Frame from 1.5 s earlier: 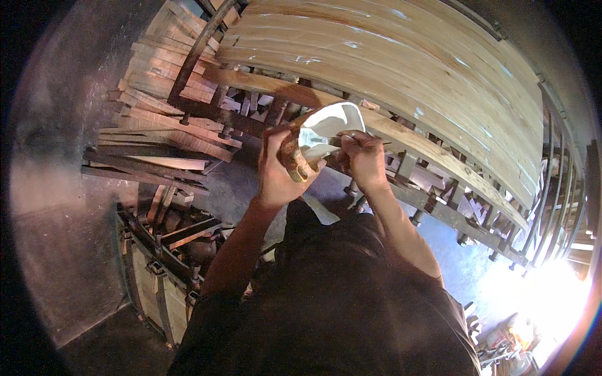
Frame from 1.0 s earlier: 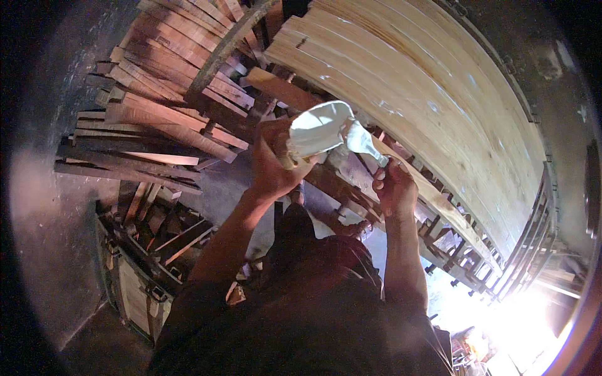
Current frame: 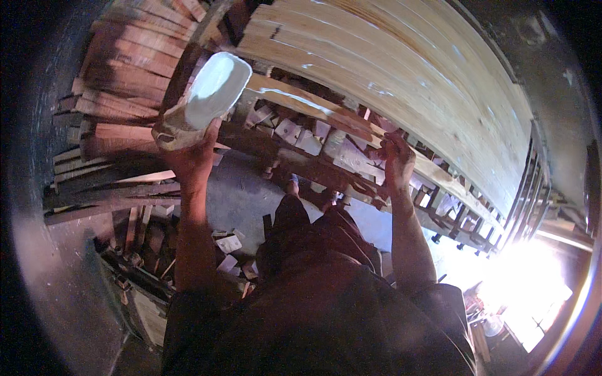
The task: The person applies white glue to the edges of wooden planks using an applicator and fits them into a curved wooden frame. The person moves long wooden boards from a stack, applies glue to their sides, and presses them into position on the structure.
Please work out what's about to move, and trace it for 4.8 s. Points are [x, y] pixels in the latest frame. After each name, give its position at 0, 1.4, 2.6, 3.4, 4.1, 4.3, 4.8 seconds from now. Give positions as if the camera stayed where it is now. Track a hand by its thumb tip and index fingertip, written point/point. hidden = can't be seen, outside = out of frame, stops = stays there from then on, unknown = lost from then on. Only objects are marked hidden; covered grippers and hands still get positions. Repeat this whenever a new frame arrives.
cut plastic glue jug: [205, 102] [393, 169] [265, 97] [423, 143] [368, 97] [313, 70] [165, 76]
glue brush: [378, 134] [415, 155] [300, 114] [447, 182] [445, 184] [402, 151] [255, 67]
left hand: [217, 123]/[182, 113] [380, 187]/[381, 162] [262, 125]/[239, 82] [406, 164]/[417, 149] [358, 124]/[353, 99] [306, 97]/[298, 68] [171, 96]/[136, 87]
right hand: [389, 140]/[385, 136] [420, 174]/[424, 163] [330, 118]/[323, 117] [445, 196]/[447, 194] [451, 188]/[450, 191] [413, 155]/[414, 159] [260, 67]/[267, 68]

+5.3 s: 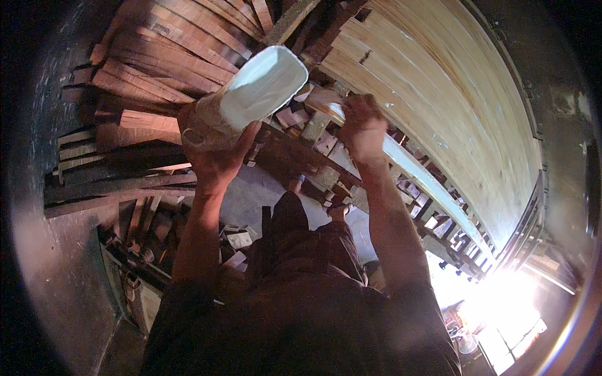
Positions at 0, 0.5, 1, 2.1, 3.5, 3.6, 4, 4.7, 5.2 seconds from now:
cut plastic glue jug: [249, 96] [270, 106] [384, 138] [447, 187] [385, 113] [385, 112] [394, 115] [384, 104] [345, 84]
glue brush: [334, 103] [412, 166] [435, 193] [437, 204] [427, 179] [395, 168] [409, 197] [390, 148] [418, 164]
left hand: [254, 123]/[213, 98] [279, 134]/[237, 105] [372, 165]/[367, 136] [435, 206]/[442, 186] [371, 140]/[373, 108] [370, 139]/[372, 109] [377, 138]/[383, 109] [370, 129]/[373, 96] [337, 108]/[324, 74]
right hand: [350, 111]/[349, 107] [424, 178]/[422, 172] [444, 209]/[443, 205] [435, 220]/[439, 214] [423, 197]/[428, 186] [402, 186]/[404, 178] [402, 203]/[405, 197] [375, 179]/[385, 163] [409, 190]/[412, 173]

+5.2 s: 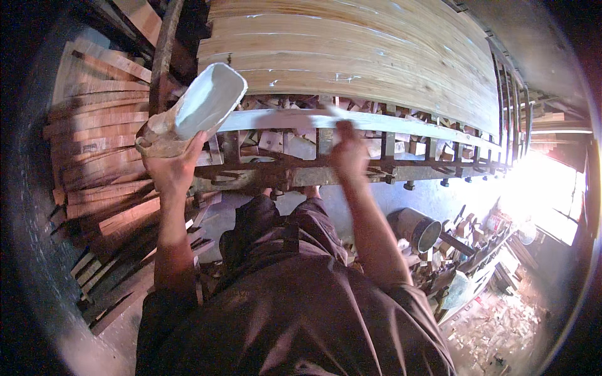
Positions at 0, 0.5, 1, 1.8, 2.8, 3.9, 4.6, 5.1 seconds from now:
cut plastic glue jug: [196, 111] [145, 138] [138, 153] [141, 164] [356, 112] [489, 155] [491, 150] [469, 139]
glue brush: [334, 113] [378, 127] [248, 120] [239, 118] [442, 133] [472, 146] [487, 147] [472, 141]
left hand: [202, 133]/[178, 117] [155, 155]/[127, 151] [150, 169]/[122, 165] [153, 178]/[133, 178] [357, 142]/[340, 115] [479, 166]/[497, 153] [486, 163]/[496, 143] [465, 151]/[470, 135]
right hand: [342, 141]/[334, 125] [382, 135]/[381, 128] [257, 120]/[253, 110] [262, 129]/[261, 121] [451, 145]/[449, 141] [474, 155]/[474, 144] [489, 150]/[486, 145] [478, 151]/[477, 144]

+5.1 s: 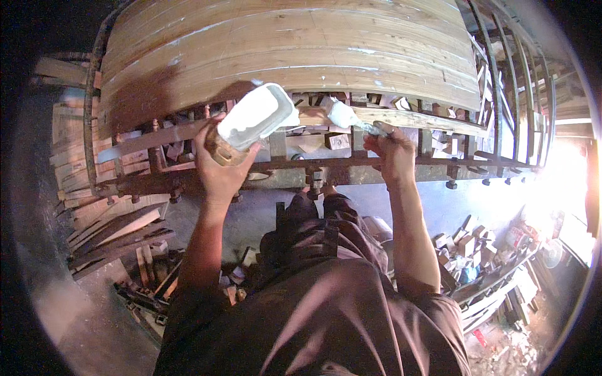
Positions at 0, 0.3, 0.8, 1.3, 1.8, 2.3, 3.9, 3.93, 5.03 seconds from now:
cut plastic glue jug: [247, 122] [225, 122] [275, 107] [402, 104] [422, 106] [421, 109] [233, 123] [225, 124] [176, 135]
glue brush: [354, 120] [337, 115] [415, 123] [456, 126] [479, 136] [458, 144] [330, 116] [335, 117] [277, 108]
left hand: [256, 146]/[219, 120] [234, 147]/[199, 124] [278, 132]/[250, 104] [403, 126]/[391, 94] [421, 128]/[412, 95] [418, 130]/[409, 99] [240, 145]/[202, 127] [232, 146]/[195, 129] [183, 159]/[156, 141]
right hand: [377, 136]/[373, 123] [368, 124]/[363, 116] [436, 135]/[432, 129] [472, 139]/[468, 131] [493, 148]/[489, 143] [466, 156]/[467, 147] [355, 117]/[353, 114] [361, 117]/[359, 114] [282, 132]/[276, 118]

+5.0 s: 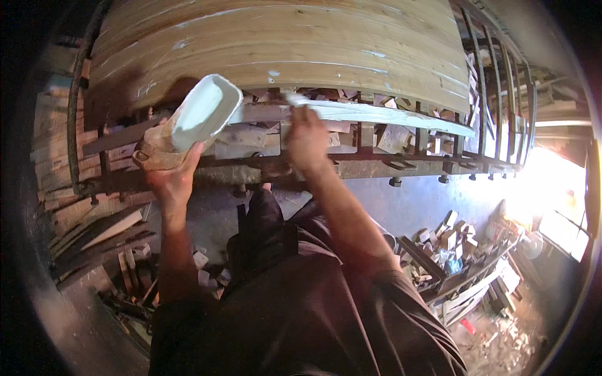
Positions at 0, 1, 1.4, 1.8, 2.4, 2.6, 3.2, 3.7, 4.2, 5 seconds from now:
cut plastic glue jug: [193, 120] [171, 100] [190, 81] [227, 85] [253, 81] [274, 93] [265, 113] [268, 115] [360, 100] [409, 80]
glue brush: [296, 101] [366, 145] [334, 136] [364, 114] [389, 113] [330, 102] [268, 99] [285, 103] [410, 133] [459, 133]
left hand: [199, 147]/[168, 126] [171, 122]/[148, 100] [185, 103]/[163, 77] [224, 114]/[203, 73] [253, 115]/[229, 66] [267, 129]/[244, 77] [253, 137]/[235, 82] [268, 136]/[253, 96] [318, 122]/[321, 79] [379, 100]/[372, 63]
right hand: [300, 124]/[296, 110] [375, 155]/[374, 154] [346, 148]/[342, 147] [367, 140]/[365, 130] [409, 142]/[408, 134] [349, 124]/[353, 103] [275, 115]/[275, 98] [295, 104]/[290, 98] [420, 150]/[418, 148] [466, 149]/[467, 144]

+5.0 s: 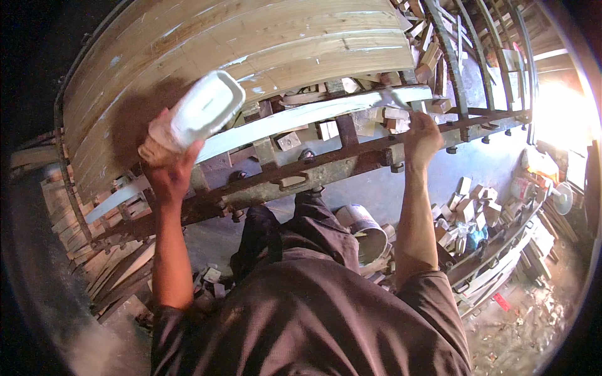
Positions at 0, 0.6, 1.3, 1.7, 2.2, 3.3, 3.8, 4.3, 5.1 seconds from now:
cut plastic glue jug: [193, 115] [220, 43] [219, 38] stops
glue brush: [397, 102] [394, 105] [436, 100] [374, 109] [193, 163] [352, 107] [425, 97] [222, 144] [334, 103]
left hand: [200, 141]/[170, 114] [212, 61]/[199, 57] [193, 58]/[163, 49] [139, 155]/[115, 152] [107, 204]/[93, 202] [149, 180]/[125, 172] [148, 184]/[124, 174] [126, 213]/[109, 206] [122, 191]/[107, 176]
right hand: [414, 121]/[415, 113] [409, 110]/[407, 109] [451, 109]/[450, 104] [396, 118]/[394, 110] [206, 165]/[206, 158] [376, 117]/[372, 110] [441, 106]/[439, 104] [227, 168]/[225, 151] [350, 113]/[353, 103]

